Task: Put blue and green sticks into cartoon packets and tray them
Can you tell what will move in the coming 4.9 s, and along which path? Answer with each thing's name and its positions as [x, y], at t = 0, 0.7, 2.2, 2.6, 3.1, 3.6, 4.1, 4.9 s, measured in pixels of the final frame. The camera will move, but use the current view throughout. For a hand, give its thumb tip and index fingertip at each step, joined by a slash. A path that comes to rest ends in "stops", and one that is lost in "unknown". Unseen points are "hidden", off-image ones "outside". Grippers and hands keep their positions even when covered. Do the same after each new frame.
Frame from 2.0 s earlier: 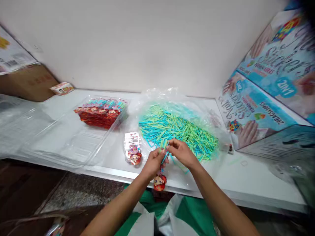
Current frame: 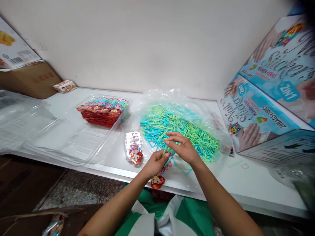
cartoon packet with red-haired girl: [159, 176] [162, 162] [166, 156] [167, 160] [167, 159] [166, 160] [166, 158] [164, 156]
left hand: [170, 154]/[170, 159] [166, 150]/[168, 147] [163, 163]/[166, 169] [167, 165]/[169, 170] [166, 164]/[170, 169] [167, 163]/[170, 171] [167, 162]/[170, 170] [164, 159]/[166, 163]
right hand: [168, 142]/[166, 143] [171, 145]/[169, 147] [171, 141]/[173, 146] [171, 142]/[171, 145] [170, 141]/[168, 141] [171, 142]/[168, 143] [169, 141]/[166, 143] [167, 139]/[164, 144]

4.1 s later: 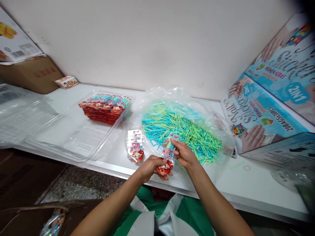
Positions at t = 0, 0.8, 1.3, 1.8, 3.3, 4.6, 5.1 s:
cartoon packet with red-haired girl: [167, 157] [165, 155] [148, 142] [94, 98] hidden hidden hidden
cartoon packet with red-haired girl: [135, 146] [135, 146] [135, 146] [135, 146] [135, 147] [158, 171] hidden
left hand: [168, 161]/[171, 169] [165, 158]/[167, 162] [150, 143]/[152, 149] [96, 99]/[90, 99] [134, 138]/[132, 140] [162, 155]/[162, 158] [172, 186]/[176, 188]
right hand: [171, 140]/[167, 142] [169, 138]/[166, 143] [161, 130]/[158, 135] [169, 134]/[166, 136] [166, 152]/[163, 155] [176, 131]/[177, 135] unknown

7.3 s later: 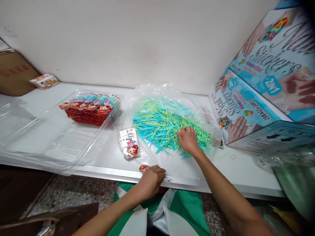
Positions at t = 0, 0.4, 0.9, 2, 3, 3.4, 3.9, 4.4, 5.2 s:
cartoon packet with red-haired girl: [145, 169] hidden hidden [157, 159] [155, 160] [155, 168] [154, 170] [157, 157] [158, 160]
bunch of mostly green sticks: hidden hidden hidden [191, 151] [176, 154] [175, 148] [168, 149] [165, 153] [163, 158]
left hand: [162, 180]/[168, 181] [159, 158]/[165, 155] unknown
right hand: [178, 133]/[180, 133] [179, 130]/[179, 130] [170, 142]/[168, 142] [191, 155]/[191, 154] [175, 156]/[173, 156] [174, 151]/[171, 150] [167, 152]/[168, 155] [167, 159]/[161, 150] [166, 165]/[160, 156]

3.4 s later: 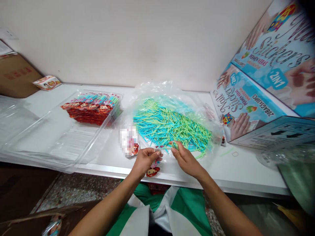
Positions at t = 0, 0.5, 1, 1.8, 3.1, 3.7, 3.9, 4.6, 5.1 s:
cartoon packet with red-haired girl: [154, 166] [154, 168] [156, 155] [157, 158] [157, 159] [157, 160] [156, 161] [151, 173] [157, 161]
bunch of mostly green sticks: [175, 146] [167, 147] [164, 150] [163, 156] [164, 158] [166, 158] [167, 156] [166, 157] [165, 160]
left hand: [162, 152]/[161, 155] [164, 154]/[165, 156] [162, 155]/[163, 156] [162, 160]/[160, 164] [163, 162]/[162, 164] [163, 164]/[163, 164] [164, 165]/[164, 164] [166, 166]/[165, 164] [163, 165]/[162, 166]
right hand: [173, 149]/[170, 147] [166, 150]/[168, 153] [166, 157]/[160, 147] [166, 163]/[160, 154] [167, 164]/[162, 161] [169, 165]/[160, 155] [170, 163]/[160, 154] [169, 164]/[161, 158] [169, 166]/[163, 163]

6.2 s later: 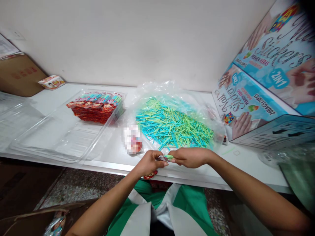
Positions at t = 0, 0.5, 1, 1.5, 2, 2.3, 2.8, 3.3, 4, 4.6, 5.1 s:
cartoon packet with red-haired girl: [156, 167] [164, 161] [156, 174] [160, 174] stops
bunch of mostly green sticks: [169, 157] [167, 159] [164, 152] [164, 145] [163, 147] [164, 148] [164, 148] [165, 149] [165, 150] stops
left hand: [169, 164]/[166, 164] [168, 164]/[169, 162] [172, 156]/[170, 159] [168, 151]/[169, 153] [166, 148]/[168, 150] [167, 149]/[169, 153] [166, 149]/[168, 152] [167, 150]/[168, 152] stops
right hand: [173, 162]/[173, 165] [171, 165]/[159, 148] [160, 142]/[156, 138] [166, 137]/[166, 143] [168, 144]/[165, 144] [167, 145]/[165, 147] [168, 145]/[165, 146] [168, 146]/[166, 146] [168, 146]/[166, 147] [168, 146]/[166, 147] [167, 142]/[164, 145]

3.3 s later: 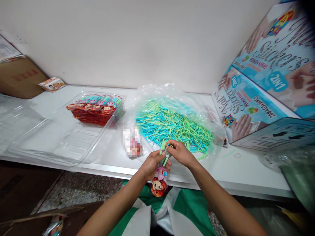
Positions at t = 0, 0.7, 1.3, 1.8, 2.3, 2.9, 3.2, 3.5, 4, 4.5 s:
cartoon packet with red-haired girl: [160, 179] [160, 179] [160, 180] [158, 179] [158, 178] [161, 171] [163, 160] [163, 159] [163, 157] [161, 157]
left hand: [167, 153]/[168, 155] [167, 153]/[169, 156] [168, 154]/[169, 157] [167, 153]/[169, 157] [167, 155]/[169, 158] [165, 150]/[167, 149] [167, 164]/[169, 163] [167, 162]/[168, 162] stops
right hand: [168, 149]/[165, 149] [168, 149]/[165, 149] [168, 149]/[165, 150] [167, 145]/[164, 148] [167, 138]/[163, 139] [170, 147]/[169, 151] [174, 144]/[172, 146] [173, 148]/[169, 147] [171, 146]/[165, 138] [162, 146]/[159, 144]

